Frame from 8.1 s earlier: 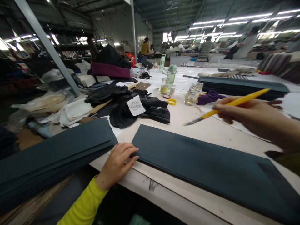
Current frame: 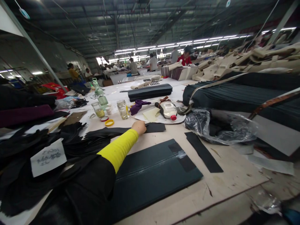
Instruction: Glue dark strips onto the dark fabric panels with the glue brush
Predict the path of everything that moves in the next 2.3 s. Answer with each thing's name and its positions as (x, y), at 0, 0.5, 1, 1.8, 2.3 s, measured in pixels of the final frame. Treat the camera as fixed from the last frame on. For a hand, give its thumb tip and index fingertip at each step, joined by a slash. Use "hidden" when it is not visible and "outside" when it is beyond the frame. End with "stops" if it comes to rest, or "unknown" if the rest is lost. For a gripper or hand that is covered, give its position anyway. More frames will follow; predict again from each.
yellow-handled glue brush: hidden hidden (188, 131) (208, 178) (207, 179)
long dark fabric strip: (123, 131) (130, 133) (132, 143) (145, 176) (145, 177)
left hand: (146, 127)/(144, 128) (148, 128)/(146, 131) (165, 135)/(162, 133) (182, 152)/(175, 156) (180, 153)/(175, 158)

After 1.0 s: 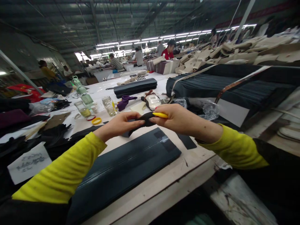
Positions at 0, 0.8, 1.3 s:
yellow-handled glue brush: (163, 116) (184, 153) (184, 154)
long dark fabric strip: (115, 133) (132, 161) (132, 162)
left hand: (144, 121)/(143, 121) (164, 137)/(158, 140) (162, 138)/(158, 143)
right hand: (153, 119)/(159, 122) (185, 151)/(173, 148) (183, 152)/(173, 149)

